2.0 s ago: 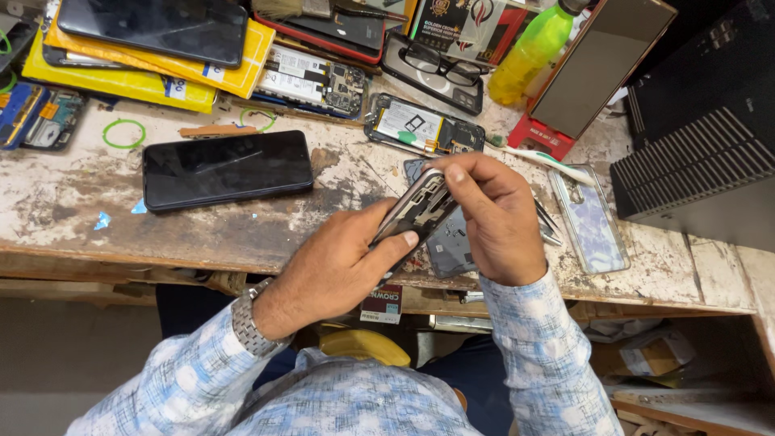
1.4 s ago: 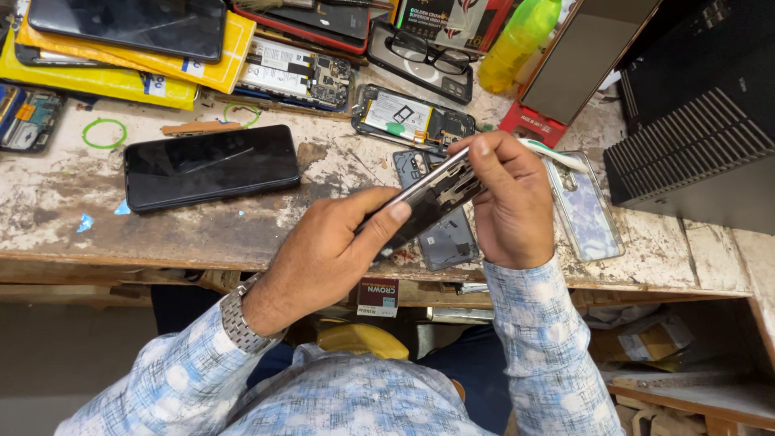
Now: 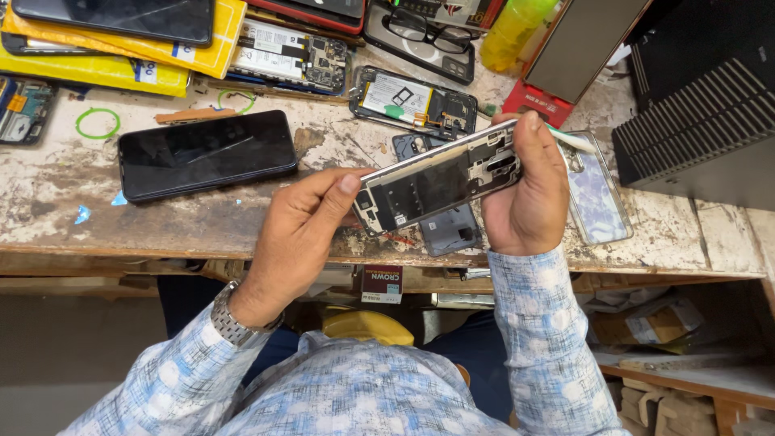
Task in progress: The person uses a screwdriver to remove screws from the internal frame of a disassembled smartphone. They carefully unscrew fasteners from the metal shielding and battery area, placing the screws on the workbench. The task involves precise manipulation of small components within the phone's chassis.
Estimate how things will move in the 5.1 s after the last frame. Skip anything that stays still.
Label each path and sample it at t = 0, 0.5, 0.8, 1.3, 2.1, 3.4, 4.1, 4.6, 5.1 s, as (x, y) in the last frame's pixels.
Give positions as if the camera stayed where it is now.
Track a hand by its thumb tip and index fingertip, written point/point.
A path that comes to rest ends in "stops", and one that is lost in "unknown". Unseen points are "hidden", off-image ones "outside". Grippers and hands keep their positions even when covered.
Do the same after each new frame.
opened smartphone with exposed silver inner frame: (438, 179) (439, 174) (416, 203) (388, 182) (349, 176) (359, 199) stops
small silver precision screwdriver: hidden hidden hidden hidden (524, 176) (479, 216) (436, 212) (425, 211) (419, 210)
left hand: (351, 181)/(379, 175) (356, 188)/(375, 185) (367, 220)/(373, 203) (341, 203)/(344, 203) (312, 171)/(336, 158) (354, 201)/(365, 160) (367, 204)/(377, 184) (367, 204)/(373, 194) (369, 202)/(372, 195)
right hand: (538, 120)/(508, 123) (538, 117)/(507, 121) (478, 132)/(460, 130) (444, 152)/(426, 153) (501, 169)/(506, 154) (472, 218)/(470, 207) (441, 221)/(443, 204) (430, 221)/(432, 202) (425, 215)/(428, 210)

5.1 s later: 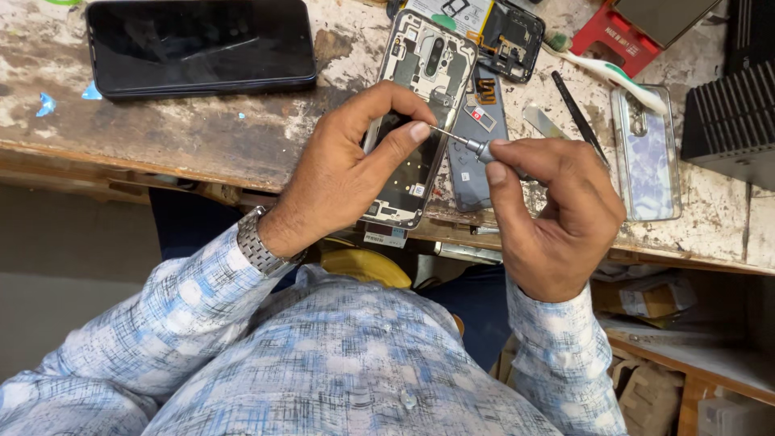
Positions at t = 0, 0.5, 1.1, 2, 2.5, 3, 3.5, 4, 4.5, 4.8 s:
opened smartphone with exposed silver inner frame: (412, 121) (412, 118) (391, 73) (390, 77) (389, 72) (385, 73) (382, 77) (389, 74) (380, 68) (384, 76)
small silver precision screwdriver: (489, 154) (495, 149) (495, 184) (490, 180) (490, 178) (481, 171) (479, 175) (479, 171) (576, 136) (563, 153)
left hand: (426, 132)/(430, 123) (425, 129)/(432, 104) (380, 122)/(378, 31) (381, 124)/(381, 17) (382, 125)/(381, 24) (381, 126)/(378, 31) (383, 122)/(378, 23) (381, 123)/(375, 27) (374, 118)/(364, 26) (375, 125)/(375, 34)
right hand: (493, 162)/(502, 156) (492, 163)/(502, 157) (496, 195)/(507, 188) (484, 187)/(488, 164) (493, 192)/(506, 174) (480, 183)/(477, 146) (479, 182)/(486, 148) (476, 186)/(478, 159) (564, 138)/(576, 122) (554, 152)/(565, 138)

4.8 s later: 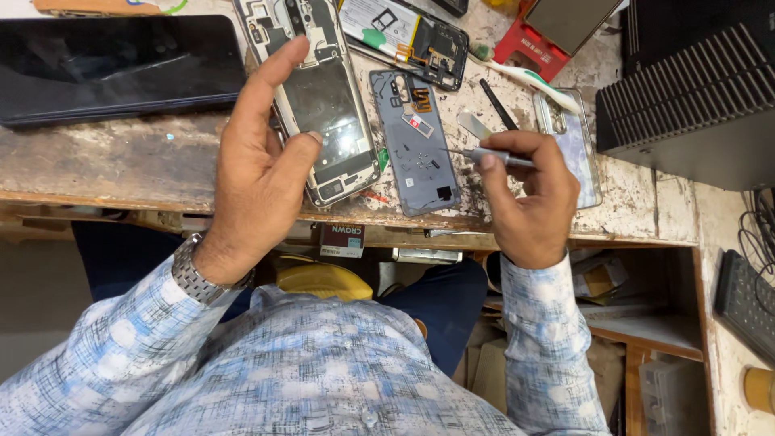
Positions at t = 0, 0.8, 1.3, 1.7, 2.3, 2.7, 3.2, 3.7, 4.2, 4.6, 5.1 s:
opened smartphone with exposed silver inner frame: (311, 93) (306, 97) (308, 99) (303, 90) (307, 91) (307, 91) (300, 87) (312, 77) (308, 90) (303, 90) (292, 78)
small silver precision screwdriver: (496, 157) (445, 178) (438, 180) (393, 203) (390, 204) (377, 207) (370, 196) (373, 197) (351, 220) (355, 217) (327, 209)
left hand: (308, 143)/(296, 53) (309, 140)/(298, 50) (309, 141)/(301, 51) (311, 136)/(291, 45) (312, 137)/(295, 49) (314, 137)/(298, 48) (306, 135)/(288, 38) (316, 126)/(301, 19) (314, 135)/(298, 30) (312, 137)/(297, 32) (302, 136)/(282, 26)
right hand: (488, 157)/(497, 142) (440, 187)/(450, 170) (433, 190)/(442, 175) (400, 216)/(405, 203) (393, 217)/(399, 204) (385, 218)/(383, 204) (376, 216)/(386, 189) (376, 226)/(380, 180) (376, 233)/(367, 191) (374, 225)/(370, 185) (359, 237)/(338, 205)

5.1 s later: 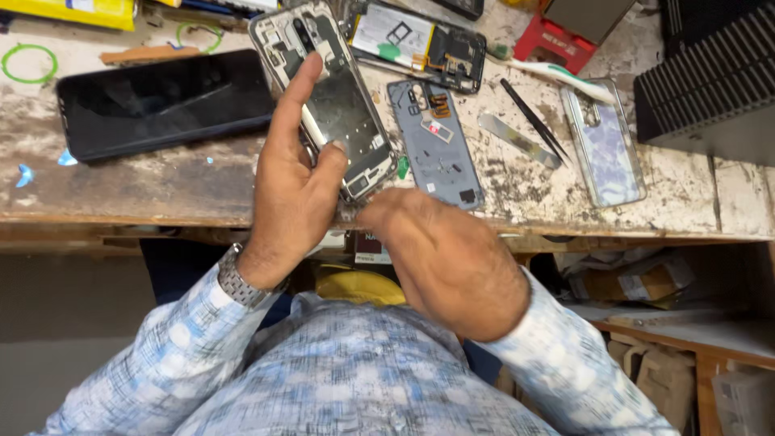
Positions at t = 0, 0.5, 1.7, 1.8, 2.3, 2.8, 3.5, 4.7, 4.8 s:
opened smartphone with exposed silver inner frame: (323, 101) (330, 107) (346, 128) (347, 130) (352, 131) (345, 127) (325, 109) (324, 105) (322, 111)
small silver precision screwdriver: (361, 212) (367, 217) (446, 161) (441, 158) (436, 165) (443, 165) (412, 194) (388, 182) (387, 191)
left hand: (335, 151)/(313, 57) (339, 155)/(318, 64) (363, 147)/(374, 132) (364, 152)/(375, 137) (366, 149)/(374, 143) (359, 145)/(362, 111) (337, 151)/(332, 78) stops
right hand: (390, 235)/(370, 208) (394, 237)/(375, 212) (452, 167)/(472, 152) (445, 165)/(464, 151) (434, 172)/(451, 162) (438, 175)/(455, 166) (417, 202)/(423, 191) (403, 198)/(392, 170) (401, 195)/(396, 165)

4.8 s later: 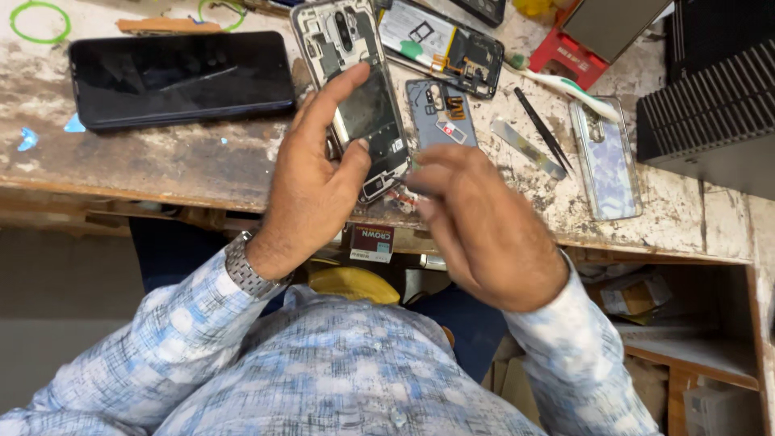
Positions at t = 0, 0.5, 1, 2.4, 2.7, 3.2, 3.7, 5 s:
opened smartphone with exposed silver inner frame: (351, 99) (354, 95) (352, 99) (354, 105) (357, 108) (367, 114) (379, 122) (360, 106)
small silver precision screwdriver: (415, 189) (417, 184) (430, 182) (516, 168) (493, 176) (487, 156) (480, 155) (452, 199)
left hand: (359, 143)/(364, 63) (360, 142)/(363, 64) (363, 144)/(364, 66) (363, 143)/(362, 68) (364, 144)/(370, 82) (383, 132)/(391, 116) (395, 143)/(397, 131) (367, 145)/(375, 86)
right hand: (427, 195)/(429, 163) (432, 202)/(422, 175) (421, 190)/(432, 170) (508, 167)/(532, 153) (484, 174)/(505, 159) (478, 162)/(511, 150) (471, 159)/(507, 139) (449, 203)/(470, 193)

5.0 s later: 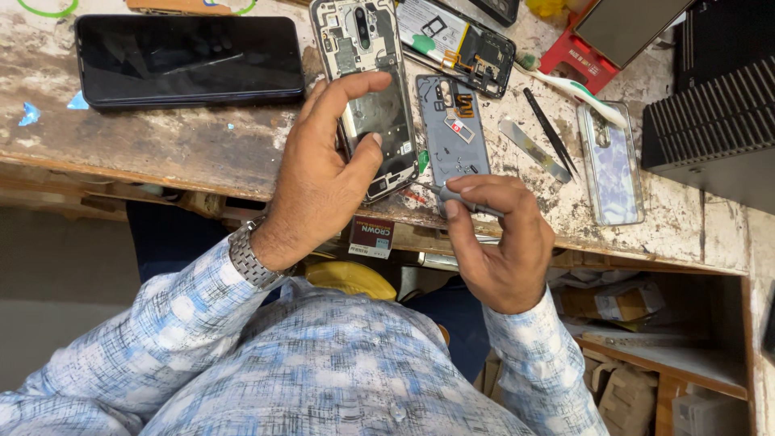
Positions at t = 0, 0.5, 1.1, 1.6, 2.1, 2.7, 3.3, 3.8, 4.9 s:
opened smartphone with exposed silver inner frame: (366, 99) (364, 100) (367, 102) (365, 101) (369, 100) (365, 105) (366, 109) (367, 113) (381, 132)
small silver precision screwdriver: (455, 197) (438, 202) (440, 199) (439, 193) (450, 206) (592, 182) (522, 177) (522, 176) (464, 157)
left hand: (372, 140)/(382, 80) (370, 142)/(380, 81) (373, 141)/(383, 80) (370, 139)/(381, 82) (371, 145)/(383, 85) (375, 149)/(379, 86) (373, 152)/(382, 91) (372, 155)/(387, 92) (395, 148)/(399, 133)
right hand: (452, 201)/(474, 192) (443, 217)/(447, 193) (445, 202)/(448, 177) (441, 204)/(452, 192) (440, 203)/(451, 182) (576, 180)/(617, 175) (513, 177)/(531, 163) (512, 176)/(533, 162) (464, 175)/(494, 165)

